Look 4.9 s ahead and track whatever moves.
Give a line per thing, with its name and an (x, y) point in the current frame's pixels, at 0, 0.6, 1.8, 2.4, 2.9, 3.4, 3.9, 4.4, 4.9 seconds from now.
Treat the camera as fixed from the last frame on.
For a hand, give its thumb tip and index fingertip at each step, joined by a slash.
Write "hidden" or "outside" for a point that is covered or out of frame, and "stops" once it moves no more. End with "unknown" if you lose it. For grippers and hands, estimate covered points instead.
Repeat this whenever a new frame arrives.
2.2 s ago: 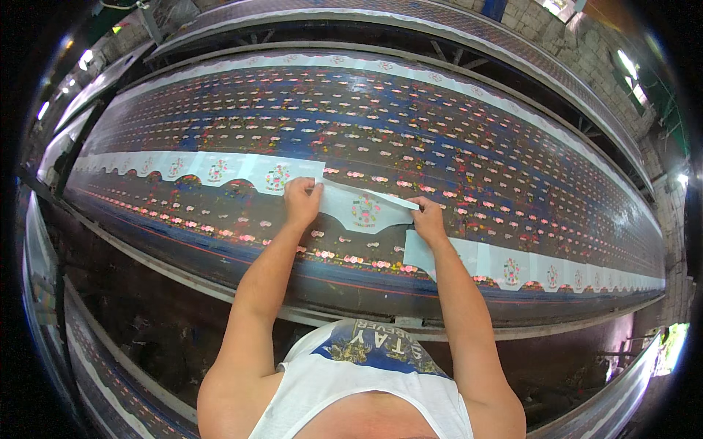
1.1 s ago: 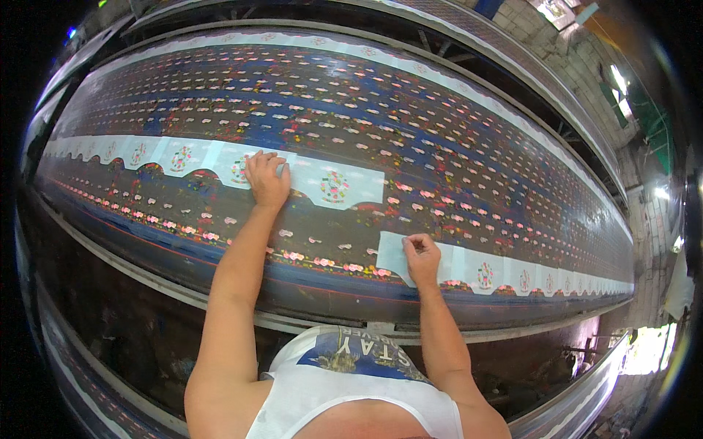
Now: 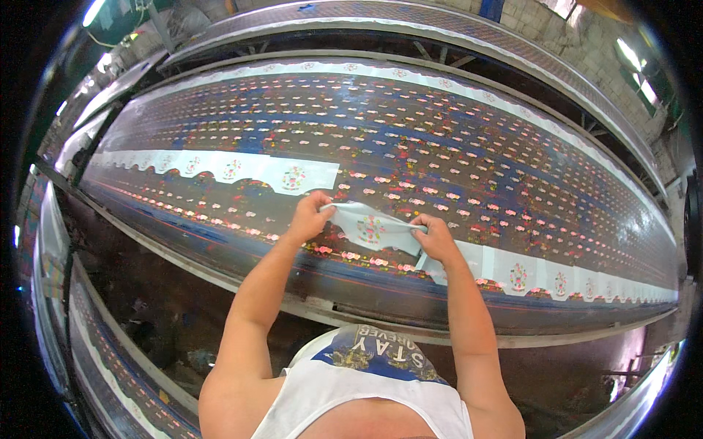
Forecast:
light blue printed fabric piece: (371, 228) (367, 193) stops
light blue printed fabric piece: (466, 264) (466, 264) (466, 264) (454, 267) (437, 228) (438, 211) stops
left hand: (332, 210)/(329, 206) (328, 184)/(320, 163) (414, 239)/(408, 226) (427, 251)/(421, 249) (405, 212)/(400, 204) (399, 191)/(397, 175) (404, 201)/(403, 199) (485, 254)/(495, 248) (477, 244)/(473, 243)
right hand: (411, 231)/(410, 222) (416, 193)/(421, 184) (582, 411)/(591, 416) (509, 259)/(504, 244) (470, 228)/(469, 224) (475, 213)/(478, 212) (514, 243)/(517, 243) (517, 270)/(517, 266) (534, 269)/(532, 261)

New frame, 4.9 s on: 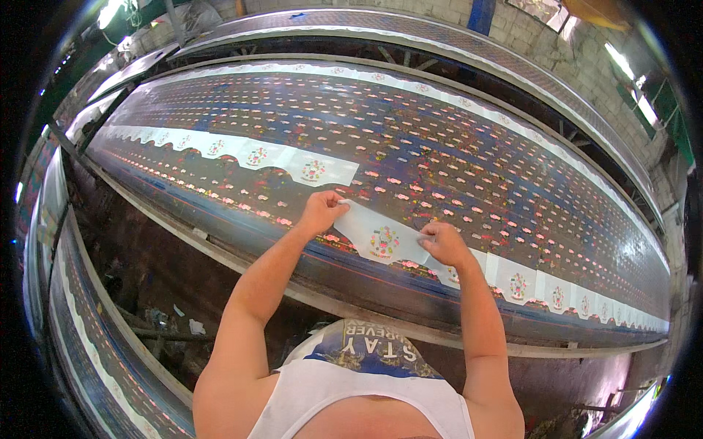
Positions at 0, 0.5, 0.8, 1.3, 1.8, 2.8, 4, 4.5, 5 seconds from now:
light blue printed fabric piece: (382, 240) (389, 200) (386, 199) (451, 213) stops
light blue printed fabric piece: (456, 270) (456, 270) (456, 270) (456, 270) (456, 270) (452, 217) stops
light blue printed fabric piece: (518, 285) (518, 285) (518, 285) (518, 285) (518, 285) (518, 285) (518, 285) (519, 284) (513, 245)
left hand: (347, 207)/(346, 207) (350, 174)/(347, 173) (347, 174)/(346, 168) (347, 172)/(343, 167) (399, 211)/(400, 207) (412, 196)/(407, 193) (473, 238)/(474, 236) (489, 266)/(498, 254) (478, 224)/(470, 217)
right hand: (421, 243)/(420, 234) (426, 202)/(432, 195) (429, 203)/(436, 201) (451, 213)/(452, 215) (484, 259)/(484, 258) (484, 222)/(487, 211) (526, 278)/(528, 275) (524, 278)/(525, 276) (531, 246)/(530, 238)

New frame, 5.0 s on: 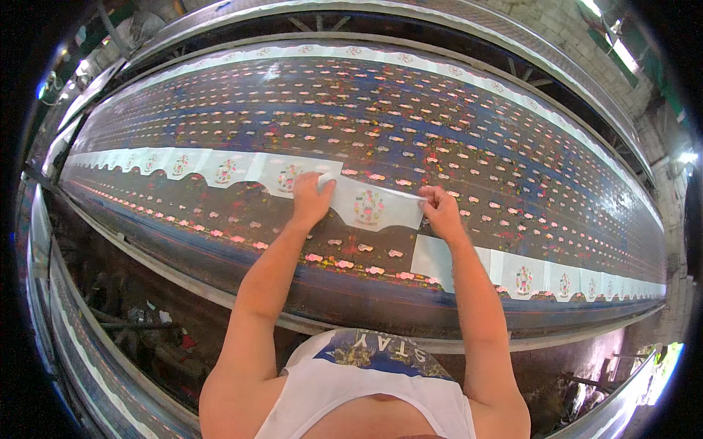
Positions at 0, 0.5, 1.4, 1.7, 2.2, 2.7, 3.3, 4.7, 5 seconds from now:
light blue printed fabric piece: (450, 267) (450, 267) (450, 267) (458, 277) (456, 231) (453, 215) stops
light blue printed fabric piece: (524, 279) (524, 279) (524, 279) (524, 279) (524, 279) (524, 279) (524, 279) (518, 235) (517, 230)
left hand: (334, 185)/(324, 178) (333, 177)/(326, 165) (405, 224)/(399, 225) (426, 246)/(432, 239) (410, 203)/(401, 202) (406, 189)/(403, 185) (418, 202)/(413, 203) (476, 210)/(473, 210) (474, 208)/(469, 202)
right hand: (422, 205)/(420, 194) (425, 192)/(430, 184) (483, 257)/(485, 253) (485, 278)/(483, 272) (490, 226)/(488, 217) (489, 210)/(495, 201) (529, 250)/(533, 247) (536, 228)/(538, 221) (535, 226)/(538, 219)

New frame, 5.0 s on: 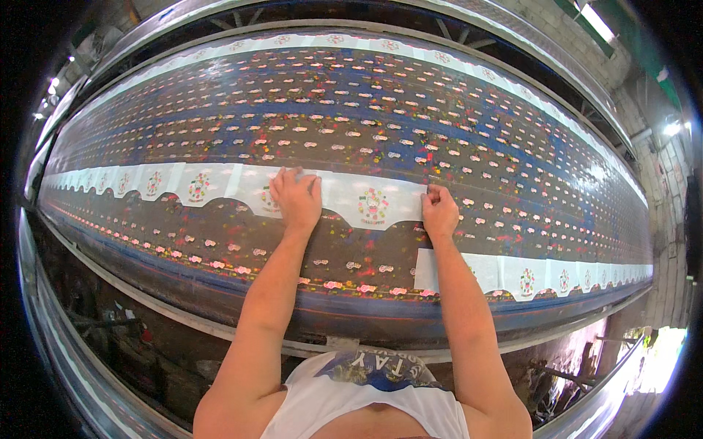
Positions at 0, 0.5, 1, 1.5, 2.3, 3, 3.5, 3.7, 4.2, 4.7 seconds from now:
light blue printed fabric piece: (466, 273) (466, 273) (466, 273) (466, 273) (466, 273) (465, 281) (459, 222) (459, 216) stops
left hand: (318, 183)/(311, 177) (315, 177)/(299, 160) (316, 176)/(300, 160) (315, 176)/(299, 159) (313, 184)/(297, 163) (428, 257)/(432, 247) (413, 196)/(402, 194) (412, 194)/(405, 192) (412, 195)/(404, 179) (451, 221)/(454, 203)
right hand: (426, 197)/(431, 188) (437, 191)/(438, 184) (439, 192)/(436, 184) (439, 193)/(436, 186) (484, 240)/(483, 235) (494, 267)/(492, 262) (489, 211)/(489, 202) (487, 206)/(491, 198) (498, 207)/(496, 204) (534, 259)/(535, 255)

